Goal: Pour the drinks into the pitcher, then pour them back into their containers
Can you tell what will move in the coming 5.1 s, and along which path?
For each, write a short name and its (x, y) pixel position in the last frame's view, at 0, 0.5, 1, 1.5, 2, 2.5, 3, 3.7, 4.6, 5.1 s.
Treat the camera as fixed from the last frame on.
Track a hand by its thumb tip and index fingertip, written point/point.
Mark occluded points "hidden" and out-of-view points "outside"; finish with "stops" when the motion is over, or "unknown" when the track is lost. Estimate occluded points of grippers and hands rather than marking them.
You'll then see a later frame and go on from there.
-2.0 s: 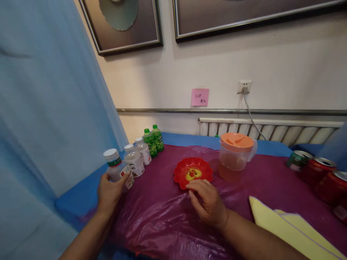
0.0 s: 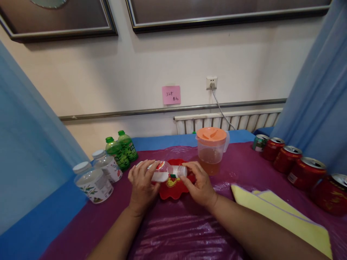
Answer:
clear plastic bottle with green neck band: (161, 171) (161, 173) (160, 172) (161, 172) (161, 172) (161, 172) (161, 172) (156, 170) (148, 167) (142, 164)
white bottle cap: (184, 171) (185, 174) (184, 173) (184, 173) (185, 173) (184, 173) (184, 173) (179, 226) hidden hidden
left hand: (158, 176)/(159, 163) (157, 178)/(160, 164) (157, 177)/(159, 163) (157, 178)/(159, 163) (157, 178)/(159, 163) (157, 178)/(159, 163) (157, 178)/(159, 163) (156, 176)/(154, 161) (156, 170)/(145, 159) (150, 166)/(138, 158)
right hand: (183, 177)/(182, 167) (183, 178)/(180, 166) (183, 178)/(181, 165) (183, 178)/(182, 166) (182, 179)/(185, 167) (182, 181)/(185, 165) (182, 181)/(183, 165) (169, 218)/(176, 211) (181, 214)/(184, 216) (174, 252)/(177, 235)

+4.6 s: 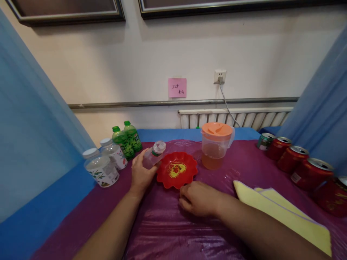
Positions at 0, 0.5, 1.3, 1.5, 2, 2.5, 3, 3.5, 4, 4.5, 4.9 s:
clear plastic bottle with green neck band: (151, 157) (146, 153) (146, 146) (165, 151) (171, 159) (171, 160) (174, 162) stops
clear pitcher with orange lid: (215, 146) (215, 146) (215, 146) (215, 146) (215, 146) (208, 147) (207, 132) (198, 132) (197, 131) (199, 130) (200, 130)
left hand: (159, 161)/(149, 149) (153, 156)/(142, 148) (153, 150)/(146, 145) (168, 156)/(160, 148) (173, 164)/(166, 155) (173, 167)/(167, 155) (175, 169)/(170, 157) stops
right hand: (182, 202)/(185, 204) (174, 235)/(177, 220) (169, 238)/(177, 220) (170, 204)/(176, 206) (231, 126)/(233, 127) (223, 124)/(229, 137) (207, 102)/(224, 112) (192, 102)/(213, 110) (189, 103)/(212, 108) (190, 103)/(214, 106) (191, 105)/(213, 108)

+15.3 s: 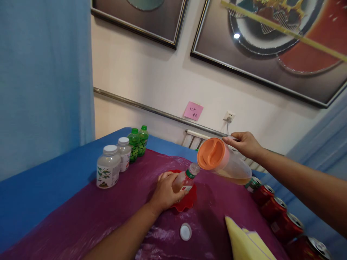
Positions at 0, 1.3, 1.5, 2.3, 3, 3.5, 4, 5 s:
clear pitcher with orange lid: (224, 162) (224, 162) (224, 162) (224, 163) (224, 163) (222, 164) (221, 175) (232, 178)
left hand: (187, 190)/(183, 175) (187, 191)/(183, 176) (188, 190)/(183, 176) (187, 191)/(184, 177) (187, 191)/(183, 178) (187, 191)/(183, 175) (185, 191)/(181, 176) (187, 181)/(180, 173)
right hand: (221, 139)/(237, 145) (221, 140)/(238, 146) (222, 140)/(238, 146) (222, 140)/(237, 146) (222, 140)/(237, 147) (223, 143)/(237, 151) (237, 157)/(240, 169) (205, 227)/(201, 211)

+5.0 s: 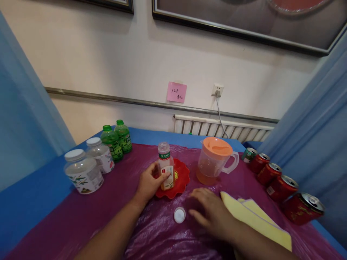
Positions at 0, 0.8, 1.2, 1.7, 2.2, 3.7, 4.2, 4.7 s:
clear plastic bottle with green neck band: (166, 169) (168, 172) (170, 174) stops
white bottle cap: (179, 214) (191, 143) (181, 155) (179, 156) stops
left hand: (171, 172)/(165, 164) (170, 177)/(165, 164) (174, 182)/(171, 168) stops
right hand: (194, 212)/(189, 198) (190, 146)/(191, 143) (181, 158)/(184, 154) (179, 161)/(179, 154) (174, 164)/(180, 150) (182, 161)/(179, 149) (180, 163)/(178, 151) (182, 162)/(182, 149)

